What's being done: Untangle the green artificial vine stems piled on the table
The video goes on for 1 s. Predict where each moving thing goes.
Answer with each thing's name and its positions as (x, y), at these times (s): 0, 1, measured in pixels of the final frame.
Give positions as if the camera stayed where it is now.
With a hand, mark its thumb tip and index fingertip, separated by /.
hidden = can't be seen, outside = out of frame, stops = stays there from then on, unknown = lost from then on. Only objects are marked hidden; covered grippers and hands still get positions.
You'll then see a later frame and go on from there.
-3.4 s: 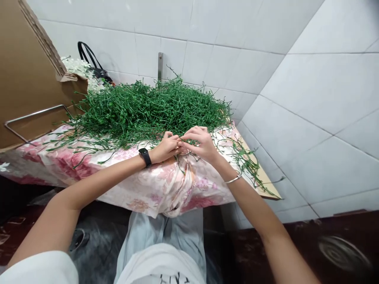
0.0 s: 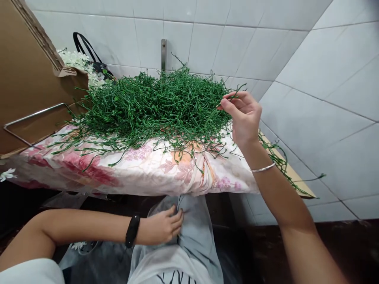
single green artificial vine stem: (232, 95) (216, 106)
right hand: (223, 100)/(223, 98) (213, 107)/(214, 104)

